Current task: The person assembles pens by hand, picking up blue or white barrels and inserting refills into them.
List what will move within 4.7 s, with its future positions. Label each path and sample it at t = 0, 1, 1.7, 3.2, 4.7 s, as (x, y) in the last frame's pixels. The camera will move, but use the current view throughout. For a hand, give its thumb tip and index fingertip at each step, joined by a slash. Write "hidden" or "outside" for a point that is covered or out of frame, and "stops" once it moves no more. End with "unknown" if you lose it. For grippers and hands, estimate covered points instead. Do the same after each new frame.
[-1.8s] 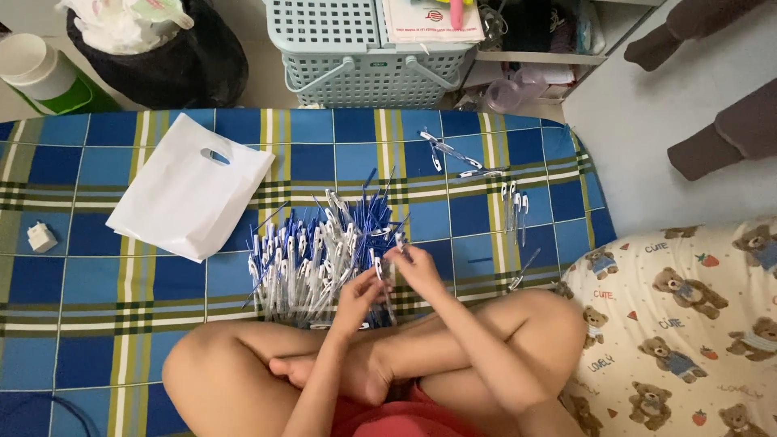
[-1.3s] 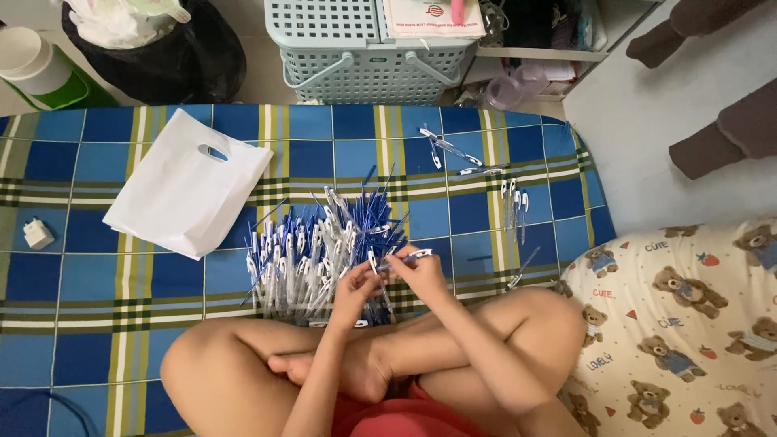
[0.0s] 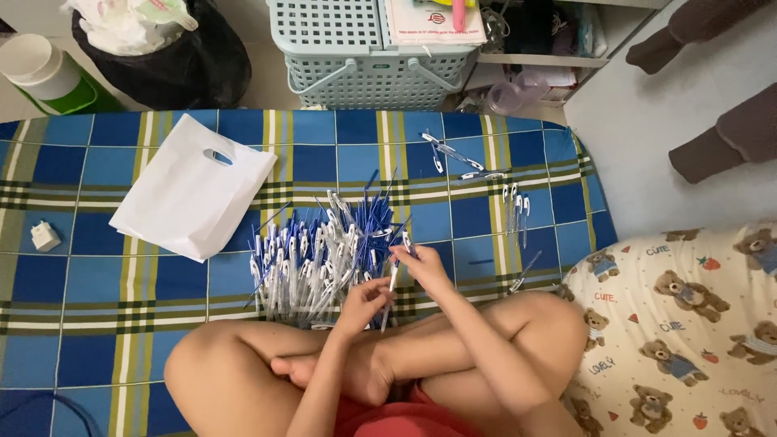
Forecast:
clear pen with white clip and blue end: (409, 249) (400, 214) (496, 244) (389, 253) (393, 284)
clear pen with white clip: (390, 293) (368, 273) (360, 258) hidden hidden
clear pen with white clip: (526, 271) (526, 271) (526, 271) (363, 270) (365, 282)
left hand: (390, 296)/(396, 279) (368, 275)/(370, 264) (366, 264)/(361, 252) (361, 265)/(367, 268) (361, 286)/(372, 261)
right hand: (396, 249)/(391, 254) (384, 206)/(382, 217) (492, 252)/(492, 245) (381, 262)/(377, 268) (370, 279)/(373, 280)

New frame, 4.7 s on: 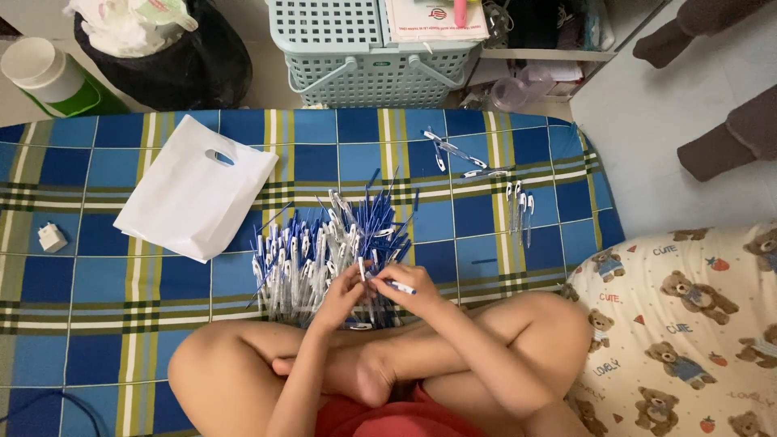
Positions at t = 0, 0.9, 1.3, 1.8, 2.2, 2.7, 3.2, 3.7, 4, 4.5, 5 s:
clear pen with white clip and blue end: (395, 284) (402, 254) (421, 251) (408, 278) (403, 281) (398, 291) (391, 273) (403, 250) (423, 226) (413, 212) (481, 253)
clear pen with white clip: (365, 283) (377, 290) (371, 285) (369, 285) (370, 285) (369, 283) (369, 287) (377, 288) (373, 299) (357, 276) hidden
left hand: (363, 285)/(373, 261) (377, 292)/(387, 271) (376, 286)/(383, 266) (377, 284)/(381, 263) (376, 284)/(380, 267) (374, 282)/(378, 266) (375, 286)/(380, 271) (380, 293)/(387, 276) (379, 297)/(387, 282) (362, 282)/(364, 266) (344, 250)/(333, 226)
right hand: (371, 279)/(375, 280) (377, 258)/(382, 260) (416, 233)/(395, 245) (374, 275)/(384, 278) (375, 275)/(383, 276) (371, 279)/(379, 281) (369, 277)/(378, 274) (382, 257)/(383, 262) (402, 217)/(404, 227) (389, 208)/(395, 210) (488, 269)/(487, 263)

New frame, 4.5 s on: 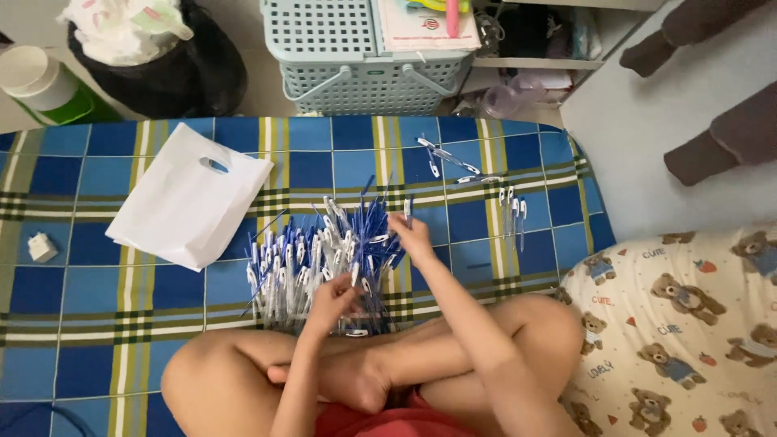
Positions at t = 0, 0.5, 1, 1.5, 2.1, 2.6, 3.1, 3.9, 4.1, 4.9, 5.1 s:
clear pen with white clip and blue end: (408, 218) (475, 258) (400, 240) hidden hidden (390, 278) (416, 256) (404, 277) (400, 281) (422, 253) (421, 262)
clear pen with white clip: (522, 223) (522, 223) (522, 223) (522, 223) (471, 221) (377, 271) (372, 282) (375, 283) (373, 282) (384, 297) (378, 291)
left hand: (358, 289)/(359, 273) (339, 257)/(328, 233) (338, 275)/(331, 255) (341, 274)/(336, 252) (344, 276)/(340, 253) (376, 275)/(374, 263) (373, 278)/(376, 260) (376, 281)/(383, 269) (373, 279)/(382, 268) (387, 294)/(396, 281) (380, 287)/(389, 277)
right hand: (384, 215)/(390, 216) (482, 274)/(481, 268) (385, 250)/(392, 252) (505, 220)/(529, 224) (464, 229)/(473, 229) (381, 285)/(381, 274) (407, 250)/(399, 262) (380, 276)/(386, 275) (378, 280)/(382, 277) (414, 241)/(398, 253) (404, 258)/(397, 267)

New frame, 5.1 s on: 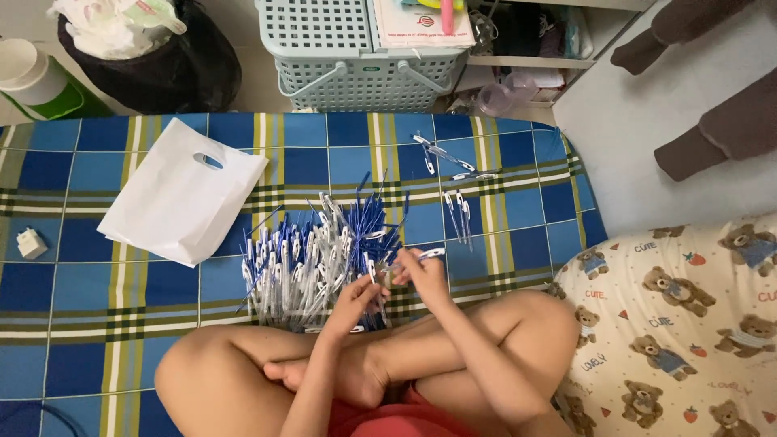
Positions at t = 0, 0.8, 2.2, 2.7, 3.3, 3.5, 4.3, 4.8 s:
clear pen with white clip and blue end: (418, 257) (405, 271) (421, 224) (459, 205) hidden hidden (404, 255) (406, 269)
clear pen with white clip: (375, 285) (373, 283) (375, 308) (362, 259) hidden hidden hidden hidden
clear pen with white clip: (467, 223) (467, 223) (467, 223) (473, 219) (479, 214) (433, 233) (367, 282) (366, 284)
left hand: (377, 283)/(386, 273) (378, 283)/(385, 272) (379, 305)/(389, 294) (368, 264)/(362, 258) (331, 267)/(322, 258) (327, 266)/(319, 252) (369, 277)/(362, 259) (368, 283)/(365, 256)
right hand: (400, 253)/(394, 262) (379, 274)/(386, 272) (401, 214)/(403, 225) (446, 208)/(453, 210) (466, 223)/(473, 228) (428, 238)/(432, 238) (397, 249)/(386, 264) (377, 274)/(388, 268)

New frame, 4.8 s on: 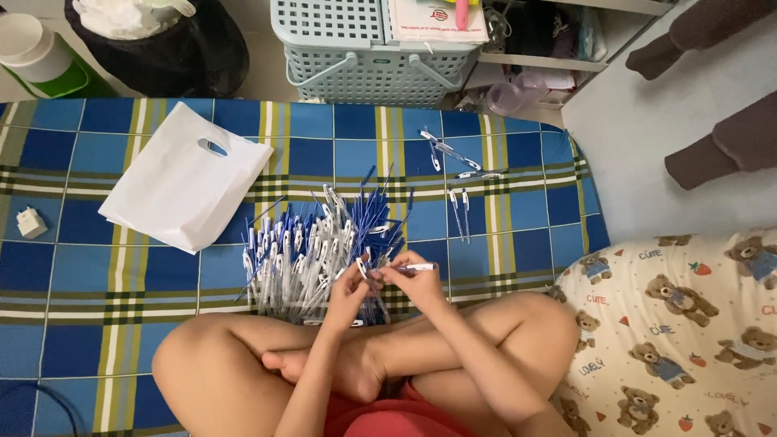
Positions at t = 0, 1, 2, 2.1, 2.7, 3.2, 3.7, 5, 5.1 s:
clear pen with white clip and blue end: (409, 267) (413, 260) (416, 249) (414, 256) (404, 275) (397, 282) (397, 256) (475, 210) (471, 209)
clear pen with white clip: (369, 280) (368, 284) (372, 289) (373, 287) (373, 284) (373, 286) (376, 293) (332, 274) (322, 258)
left hand: (370, 280)/(368, 252) (369, 283)/(375, 263) (377, 284)/(381, 268) (377, 283)/(381, 268) (377, 281)/(377, 262) (376, 281)/(374, 262) (382, 292)/(382, 272) (343, 286)/(342, 273) (337, 270)/(334, 255)
right hand: (380, 271)/(391, 266) (395, 257)/(390, 267) (415, 237)/(395, 254) (407, 246)/(395, 261) (379, 273)/(386, 274) (375, 276)/(381, 278) (373, 261)/(380, 268) (460, 216)/(472, 220) (459, 216)/(466, 220)

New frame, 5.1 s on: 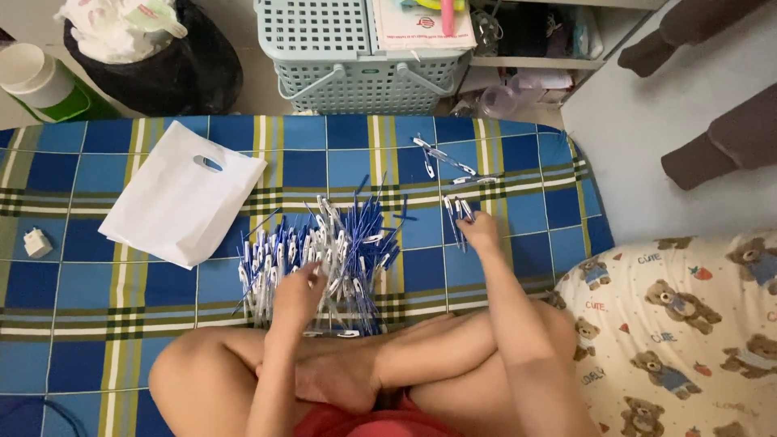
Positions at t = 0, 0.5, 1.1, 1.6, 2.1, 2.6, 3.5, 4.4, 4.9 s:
clear pen with white clip and blue end: (467, 214) (396, 251) (398, 263) (395, 277) (389, 285) (387, 254) (430, 218) (423, 228) (378, 278)
clear pen with white clip: (460, 220) (381, 256) (357, 286) (359, 285) (359, 285) (368, 301) (370, 276) (310, 250) hidden
clear pen with white clip: (450, 218) (450, 218) (450, 218) (450, 218) (450, 218) (450, 218) (450, 218) (414, 231) (360, 273)
left hand: (330, 281)/(327, 266) (343, 276)/(342, 268) (362, 282)/(367, 279) (364, 282)/(369, 279) (364, 282)/(369, 279) (377, 296)/(376, 289) (378, 281)/(378, 277) (325, 262)/(316, 255) (370, 279)/(365, 272)
right hand: (456, 221)/(464, 225) (384, 262)/(386, 262) (392, 248)/(376, 265) (367, 275)/(372, 275) (366, 280)/(371, 279) (372, 264)/(378, 266) (413, 215)/(417, 216) (408, 236)/(416, 240) (366, 288)/(375, 290)

